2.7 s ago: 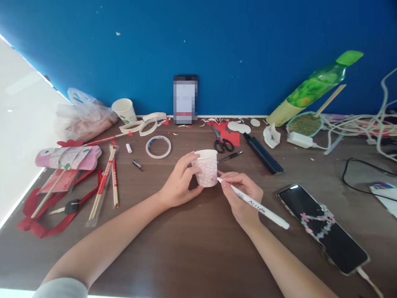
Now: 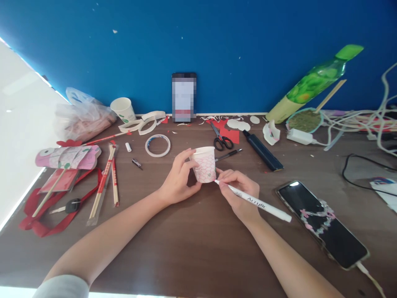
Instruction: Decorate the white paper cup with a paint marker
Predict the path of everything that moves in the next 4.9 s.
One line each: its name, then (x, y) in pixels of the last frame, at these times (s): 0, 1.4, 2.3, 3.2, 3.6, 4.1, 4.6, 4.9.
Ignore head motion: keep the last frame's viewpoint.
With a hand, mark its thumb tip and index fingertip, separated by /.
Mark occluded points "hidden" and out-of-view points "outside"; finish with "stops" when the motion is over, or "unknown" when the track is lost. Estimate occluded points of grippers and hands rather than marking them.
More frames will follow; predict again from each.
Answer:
left hand: (198, 178)/(199, 167) (199, 179)/(200, 168) (201, 184)/(196, 152) (205, 184)/(196, 152) stops

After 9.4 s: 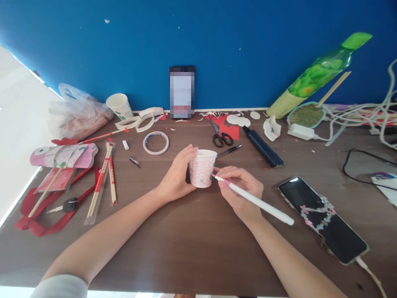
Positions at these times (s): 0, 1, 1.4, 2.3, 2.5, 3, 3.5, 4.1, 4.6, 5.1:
left hand: (205, 182)/(199, 152) (203, 179)/(201, 154) (203, 180)/(200, 154) (203, 179)/(199, 154) (203, 180)/(200, 154) (201, 178)/(204, 157) stops

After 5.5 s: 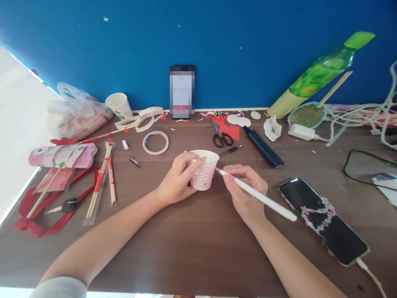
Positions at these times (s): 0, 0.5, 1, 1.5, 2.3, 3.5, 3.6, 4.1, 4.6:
left hand: (201, 179)/(206, 158) (201, 178)/(208, 160) (202, 179)/(208, 160) (201, 178)/(209, 160) (202, 178)/(209, 160) (203, 182)/(202, 162) (203, 182)/(203, 162) (204, 182)/(203, 162) (205, 187)/(201, 155)
right hand: (223, 174)/(225, 176) (218, 178)/(221, 180) (219, 177)/(222, 179) (221, 176)/(224, 179) (221, 175)/(223, 177) (224, 174)/(226, 176) (224, 174)/(226, 175) (224, 173)/(226, 174) (235, 172)/(231, 175)

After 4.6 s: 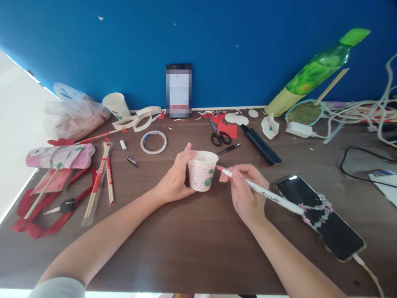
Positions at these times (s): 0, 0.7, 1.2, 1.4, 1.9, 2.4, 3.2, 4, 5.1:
white acrylic paint marker with pink tip: (261, 190) (248, 204) (248, 203) (250, 204) (255, 199) (255, 198) (256, 195) (260, 191) (257, 196)
right hand: (232, 170)/(228, 174) (214, 181)/(217, 181) (215, 181)/(218, 180) (215, 180)/(219, 181) (219, 176)/(223, 178) (221, 175)/(224, 177) (222, 173)/(224, 174) (228, 172)/(228, 172) (220, 174)/(222, 176)

